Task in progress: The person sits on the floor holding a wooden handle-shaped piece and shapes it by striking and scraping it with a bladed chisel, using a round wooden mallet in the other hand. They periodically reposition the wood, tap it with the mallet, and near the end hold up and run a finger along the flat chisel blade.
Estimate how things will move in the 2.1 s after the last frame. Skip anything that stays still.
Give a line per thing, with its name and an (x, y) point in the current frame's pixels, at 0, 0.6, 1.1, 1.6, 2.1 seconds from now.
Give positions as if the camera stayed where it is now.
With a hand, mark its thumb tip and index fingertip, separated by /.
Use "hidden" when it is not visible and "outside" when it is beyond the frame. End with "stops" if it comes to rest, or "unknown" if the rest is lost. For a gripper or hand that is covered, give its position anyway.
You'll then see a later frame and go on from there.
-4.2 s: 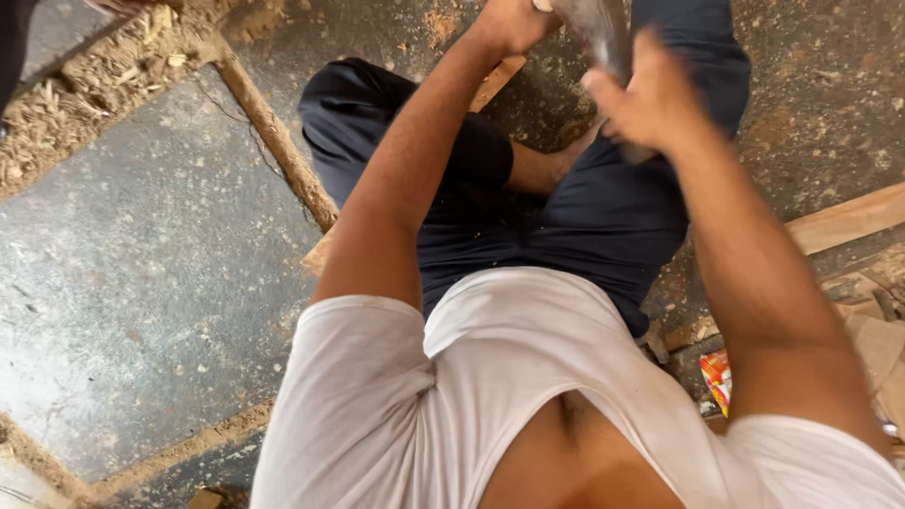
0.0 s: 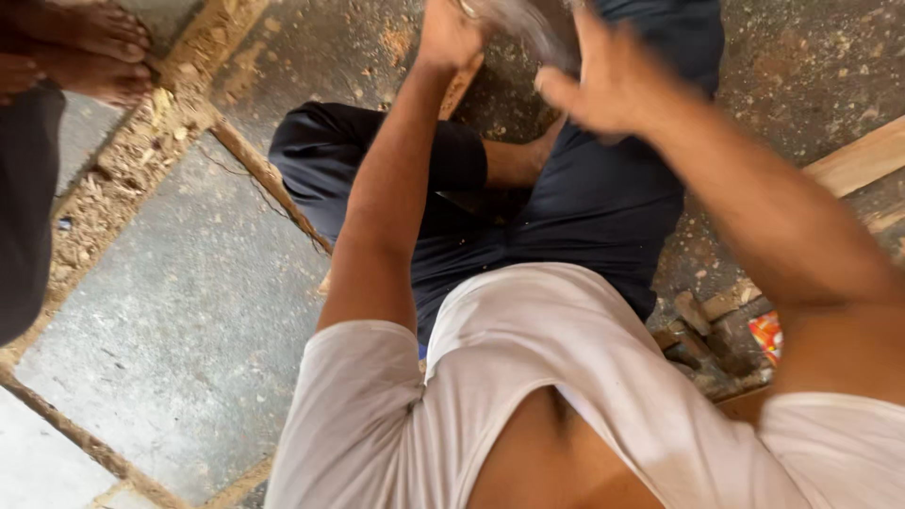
club-shaped wooden mallet: (537, 25) hidden hidden (615, 36) (574, 36)
left hand: (493, 15)/(491, 17) (495, 7)/(484, 5) (492, 13)/outside (504, 6)/(498, 5) (512, 13)/outside
right hand: (569, 84)/(575, 34) (599, 53)/outside (610, 57)/(640, 63) (599, 60)/(610, 37) (579, 114)/(590, 79)

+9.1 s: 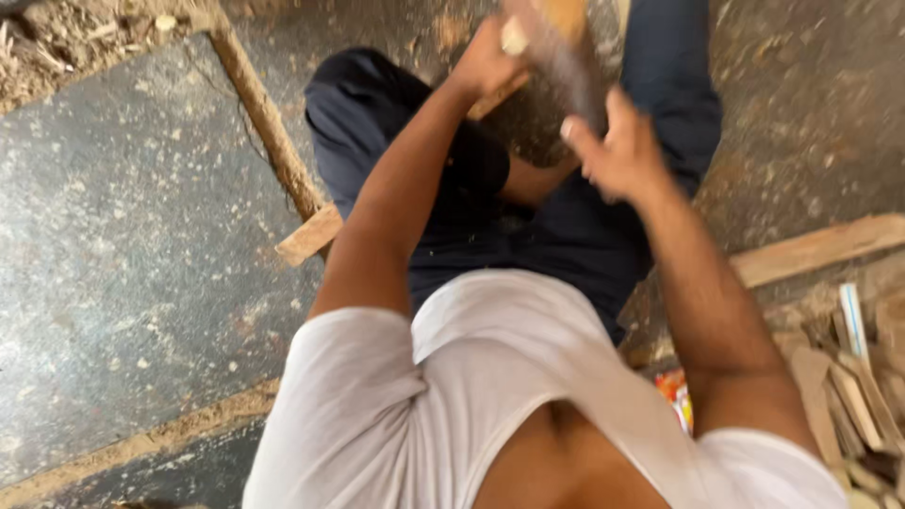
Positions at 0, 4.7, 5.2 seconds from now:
club-shaped wooden mallet: (563, 42) (624, 149) (599, 83)
wooden-handled chisel: (513, 40) hidden (486, 71)
right hand: (574, 122)/(604, 83) (625, 159)/(610, 146) (590, 116)/(607, 88)

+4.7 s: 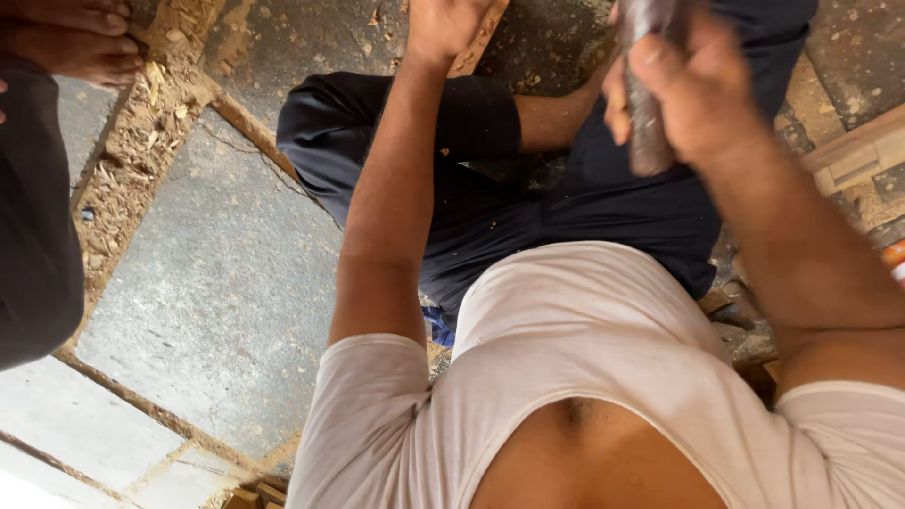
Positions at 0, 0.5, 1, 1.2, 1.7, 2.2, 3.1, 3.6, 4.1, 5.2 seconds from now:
club-shaped wooden mallet: (651, 35) outside outside outside (476, 9) outside (634, 6) outside outside outside
wooden-handled chisel: hidden (447, 5) (436, 11) (432, 14) hidden hidden (440, 47) (444, 12) outside (590, 39)
right hand: (652, 55)/(632, 36) (583, 13)/outside (581, 55)/outside (566, 95)/outside (551, 88)/outside (541, 65)/outside (670, 116)/(700, 56) (731, 79)/(735, 67) (728, 72)/(731, 68) (787, 26)/(807, 27)

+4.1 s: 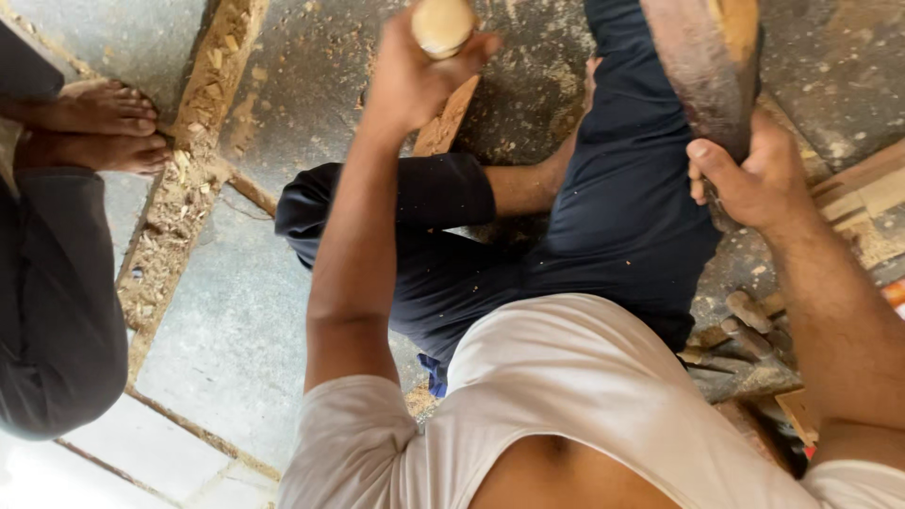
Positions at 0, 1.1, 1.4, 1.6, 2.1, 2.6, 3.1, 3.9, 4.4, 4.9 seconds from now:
club-shaped wooden mallet: (707, 59) outside outside outside outside outside (846, 338) outside (704, 31) (661, 19)
wooden-handled chisel: (440, 31) (565, 104) (565, 100) (563, 102) (568, 94) (555, 81) (571, 83) (558, 39) outside outside
left hand: (494, 47)/(476, 41) (608, 123)/(622, 105) (611, 119)/(625, 101) (605, 123)/(615, 110) (611, 126)/(628, 110) (595, 101)/(614, 71) (618, 107)/(645, 84) (568, 59)/(561, 34) (560, 13)/outside (550, 11)/outside
right hand: (695, 143)/(701, 135) (753, 97)/(776, 92) (754, 95)/(775, 93) (751, 99)/(773, 94) (751, 102)/(782, 90) (886, 203)/outside (708, 311)/(768, 229) (718, 233)/(752, 179) (665, 200)/(683, 155) (646, 174)/(669, 128)

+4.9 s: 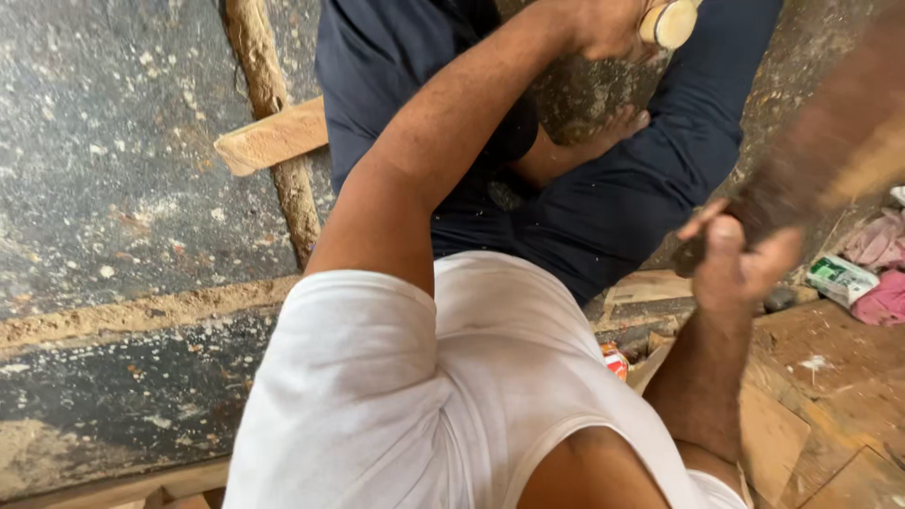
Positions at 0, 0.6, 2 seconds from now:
club-shaped wooden mallet: (827, 141) (735, 116) (700, 52)
wooden-handled chisel: (663, 23) (654, 24) (638, 37)
left hand: (646, 62)/(678, 23) (630, 70)/(651, 39) (644, 64)/(662, 31)
right hand: (720, 215)/(734, 198) (649, 213)/(665, 197) (649, 163)/(654, 157)

